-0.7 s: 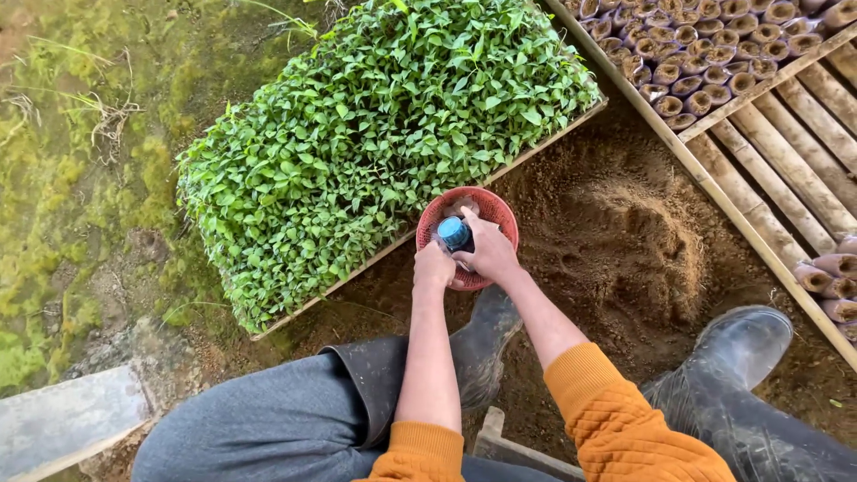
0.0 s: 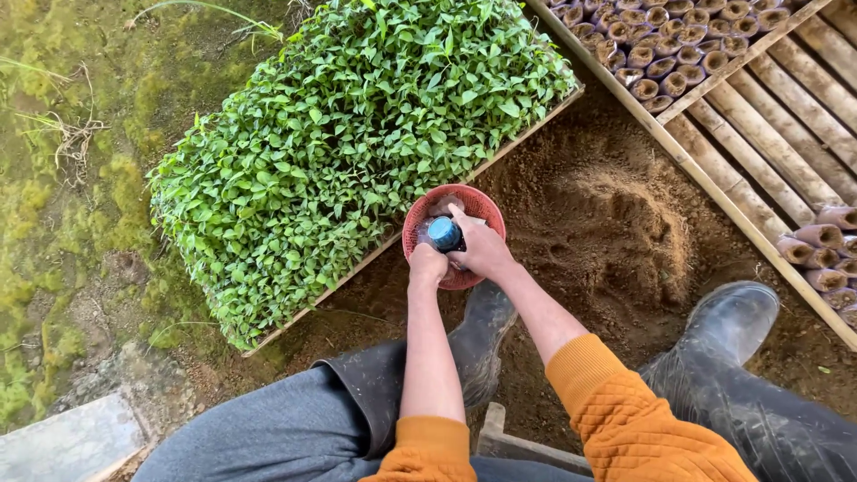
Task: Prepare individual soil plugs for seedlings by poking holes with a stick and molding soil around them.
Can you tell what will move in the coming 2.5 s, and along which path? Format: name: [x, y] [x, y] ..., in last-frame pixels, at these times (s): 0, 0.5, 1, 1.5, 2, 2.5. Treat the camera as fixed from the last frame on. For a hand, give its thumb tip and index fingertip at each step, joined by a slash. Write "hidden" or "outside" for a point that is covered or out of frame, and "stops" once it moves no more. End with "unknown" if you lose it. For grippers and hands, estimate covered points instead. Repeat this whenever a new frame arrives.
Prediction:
small clear plastic seedling bag: hidden hidden [588, 224] [651, 235] [638, 232] [641, 230]
left hand: [445, 261]/[442, 262] [439, 228]/[439, 232] [593, 241]/[597, 199] [655, 230]/[653, 232] [634, 224]/[635, 209] [637, 227]/[619, 212]
right hand: [450, 254]/[451, 205] [458, 236]/[451, 205] [596, 229]/[595, 221] [667, 239]/[662, 239] [650, 234]/[652, 232] [648, 233]/[649, 232]

